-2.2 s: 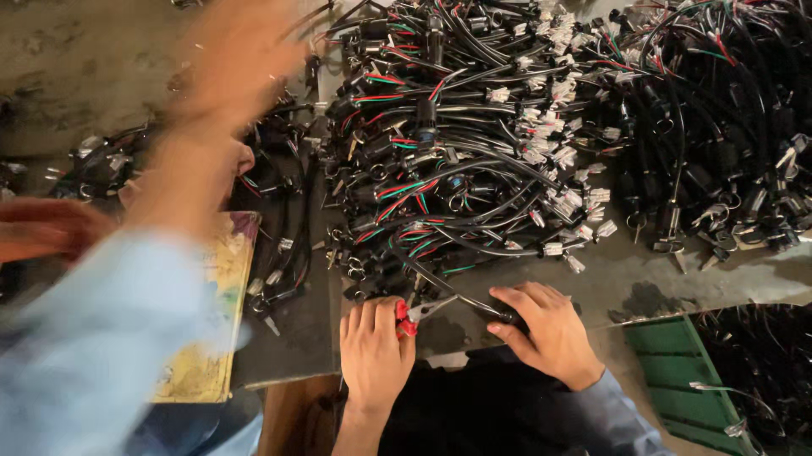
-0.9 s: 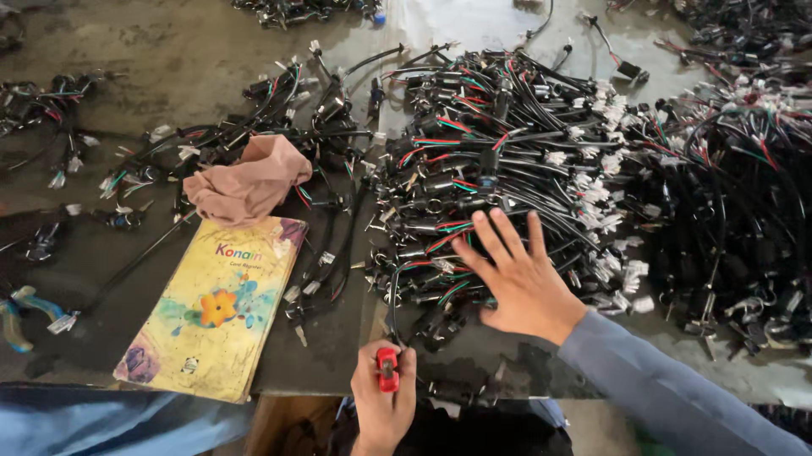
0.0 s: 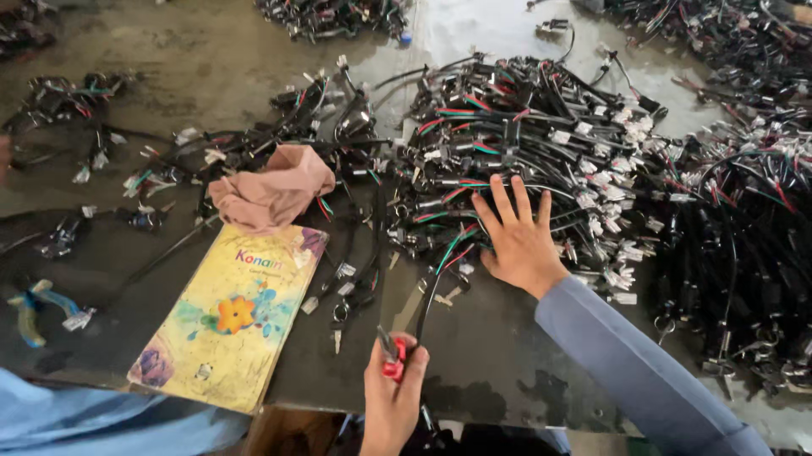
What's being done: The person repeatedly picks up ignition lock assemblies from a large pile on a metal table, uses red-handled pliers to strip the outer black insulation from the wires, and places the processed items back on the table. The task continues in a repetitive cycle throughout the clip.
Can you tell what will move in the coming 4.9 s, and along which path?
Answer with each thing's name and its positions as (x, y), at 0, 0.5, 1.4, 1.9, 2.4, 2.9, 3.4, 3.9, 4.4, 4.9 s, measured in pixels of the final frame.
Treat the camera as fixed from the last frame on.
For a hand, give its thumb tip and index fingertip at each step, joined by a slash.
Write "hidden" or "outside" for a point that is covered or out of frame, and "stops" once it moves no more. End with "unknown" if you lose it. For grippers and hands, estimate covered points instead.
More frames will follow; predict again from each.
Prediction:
red-handled pliers: (392, 355) (389, 319) (364, 375) (375, 369) (380, 366) (381, 367) (386, 363) (387, 366) (393, 367) (380, 360)
ignition lock with black cable: (422, 323) (423, 319) (383, 345) (398, 340) (402, 340) (403, 341) (407, 336) (406, 337) (412, 338) (400, 329)
bunch of wired ignition locks: (527, 146) (521, 137) (525, 147) (538, 138) (533, 137) (529, 101) (531, 114) (534, 123) (538, 123) (571, 77)
left hand: (423, 351)/(416, 348) (421, 321)/(422, 305) (398, 373)/(393, 358) (411, 368)/(405, 352) (413, 367)/(408, 351) (416, 370)/(411, 353) (416, 368)/(412, 352) (420, 366)/(415, 350) (423, 365)/(416, 348) (411, 366)/(405, 350)
right hand: (486, 255)/(477, 194) (485, 252)/(476, 197) (506, 182)/(533, 120) (539, 199)/(541, 135) (537, 182)/(544, 140) (516, 121)/(539, 102) (535, 159)/(545, 111) (531, 166)/(565, 104) (536, 162)/(552, 123) (587, 93)/(605, 38)

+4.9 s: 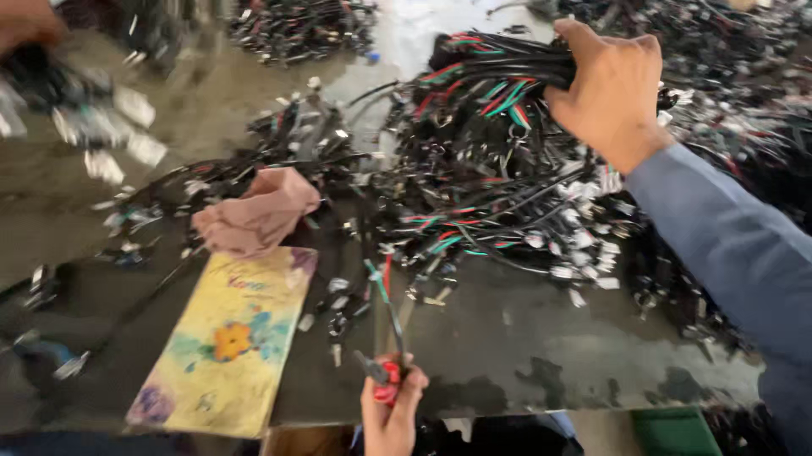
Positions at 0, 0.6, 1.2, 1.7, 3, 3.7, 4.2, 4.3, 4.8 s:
red-handled pliers: (382, 376) (381, 381) (372, 380) (378, 376) (553, 254) (507, 385) stops
ignition lock with black cable: (398, 342) (397, 353) (393, 358) (399, 353) (592, 266) (525, 325) (475, 403) (475, 405) (481, 396)
bunch of wired ignition locks: (533, 82) (507, 224) (489, 184) (481, 195) stops
left hand: (414, 379)/(406, 363) (413, 376)/(406, 361) (406, 378)/(399, 363) (412, 375)/(406, 359) (551, 263)/(545, 244) (478, 332)/(483, 310) (540, 431)/(531, 418) (513, 415)/(520, 409) (508, 400)/(530, 417)
right hand: (549, 96)/(559, 43) (519, 375)/(503, 318) (509, 243)/(486, 222) (501, 286)/(490, 223) (649, 380)/(676, 350) outside/(603, 433) outside/(553, 439) outside/(536, 455) outside

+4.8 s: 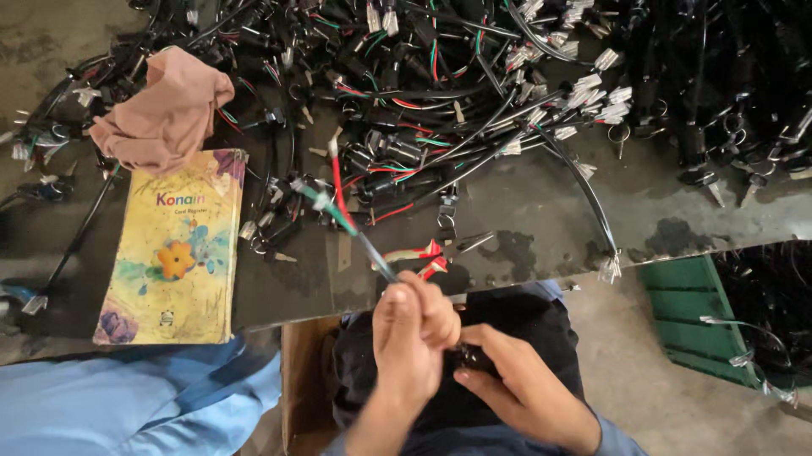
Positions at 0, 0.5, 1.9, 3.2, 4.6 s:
red-handled pliers: (428, 258) (422, 320) (452, 352) (429, 235) (429, 235)
ignition lock with black cable: (391, 276) (469, 260) (436, 288) hidden hidden
ignition lock with black cable: hidden hidden hidden (455, 172) (367, 319)
left hand: (395, 281)/(429, 293) (434, 339)/(422, 323) (471, 356)/(460, 341) (435, 198)/(428, 186) (449, 320)/(456, 301)
right hand: (460, 369)/(457, 333) (492, 338)/(490, 310) (474, 349)/(480, 324) (583, 246)/(619, 209) (446, 368)/(451, 348)

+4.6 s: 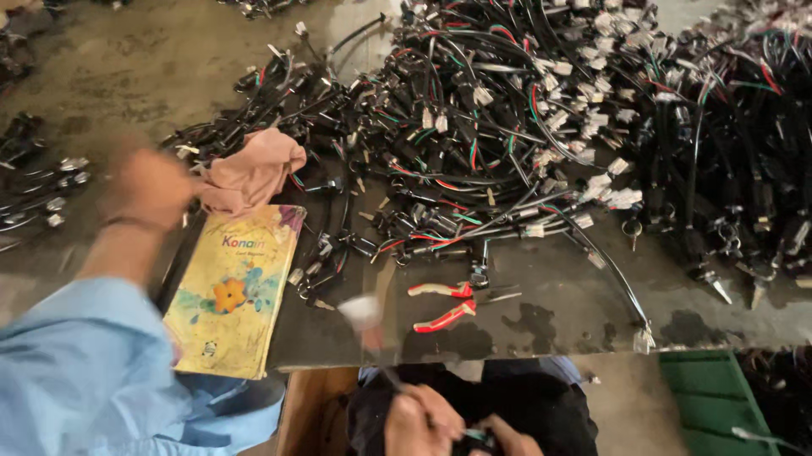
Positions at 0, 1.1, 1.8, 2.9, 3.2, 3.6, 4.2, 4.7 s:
red-handled pliers: (459, 301) (459, 301) (459, 301) (459, 301) (459, 301) (459, 301) (459, 301) (500, 430)
ignition lock with black cable: (396, 383) (433, 347) (424, 355) (404, 396) (406, 410) (418, 401) (526, 324) (501, 341)
left hand: (479, 391)/(485, 372) (494, 421)/(475, 386) (485, 415)/(464, 384) (484, 430)/(480, 412) (489, 441)/(486, 418) (490, 444)/(494, 423) (501, 347)/(476, 298) (517, 455)/(507, 429)
right hand: (471, 446)/(476, 424) (496, 433)/(496, 398) (489, 436)/(490, 400) (486, 436)/(490, 411) (493, 453)/(493, 429) (497, 449)/(502, 433) (545, 412)/(536, 390) (540, 434)/(528, 399)

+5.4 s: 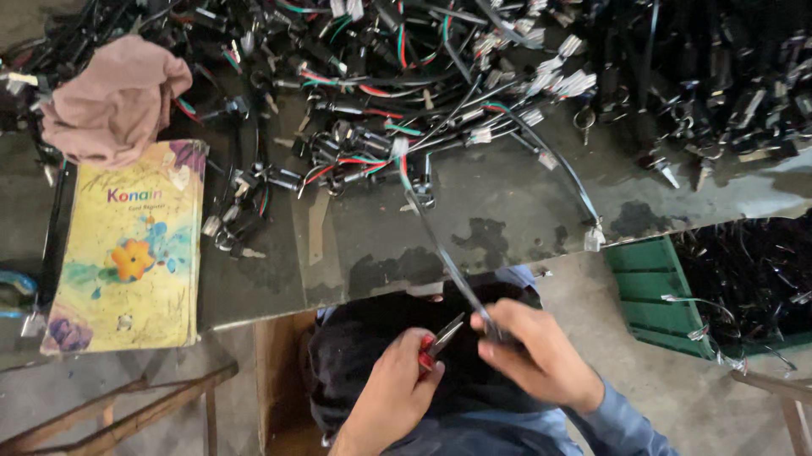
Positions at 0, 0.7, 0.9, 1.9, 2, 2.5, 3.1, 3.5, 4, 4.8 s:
red-handled pliers: (430, 351) (432, 345) (435, 346) (433, 337) (432, 339) (413, 296) (386, 231) stops
ignition lock with black cable: (444, 257) (394, 269) (386, 265) (388, 285) (382, 285) hidden hidden hidden hidden hidden
ignition lock with black cable: hidden hidden hidden hidden hidden hidden (468, 273) (480, 328) (413, 285) (449, 361)
left hand: (437, 365)/(428, 340) (440, 357)/(427, 344) (444, 356)/(429, 346) (443, 346)/(432, 329) (442, 349)/(430, 337) (427, 186)/(400, 140) (404, 324)/(410, 324) (460, 359)/(457, 341) (413, 322)/(432, 333) (406, 377)/(424, 392)
right hand: (479, 340)/(476, 311) (456, 335)/(447, 310) (462, 327)/(459, 299) (454, 346)/(462, 322) (446, 341)/(453, 317) (516, 280)/(554, 234) (531, 282)/(506, 241) (512, 277)/(498, 292) (427, 368)/(428, 342) (451, 328)/(438, 346)

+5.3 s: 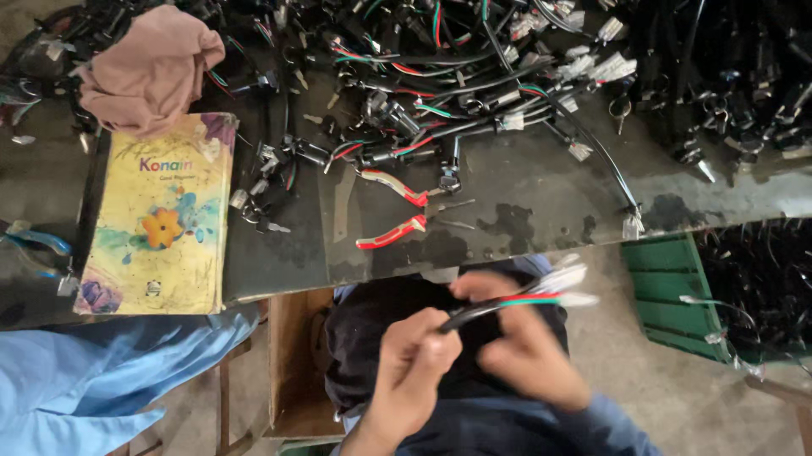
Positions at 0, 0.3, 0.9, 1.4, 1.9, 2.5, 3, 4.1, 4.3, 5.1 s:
red-handled pliers: (412, 212) (412, 212) (412, 212) (412, 212) (412, 212) (412, 212) (412, 212) (442, 343) (442, 342) (463, 349)
ignition lock with black cable: (459, 319) (496, 335) (414, 312) (419, 324) (397, 313) (392, 309) (504, 216) (402, 274) (403, 271) (401, 340)
left hand: (440, 339)/(444, 361) (473, 346)/(462, 365) (434, 328)/(422, 303) (441, 340)/(426, 304) (458, 351)/(456, 327) (468, 366)/(467, 354) (430, 235)/(406, 184) (443, 352)/(430, 341) (449, 355)/(438, 345) (473, 353)/(466, 325)
right hand: (480, 341)/(469, 289) (621, 290)/(559, 317) (450, 352)/(451, 324) (450, 361)/(448, 330) (455, 358)/(463, 336) (469, 372)/(465, 367) (509, 289)/(517, 260) (467, 331)/(460, 306) (468, 333)/(459, 307) (501, 387)/(490, 364)

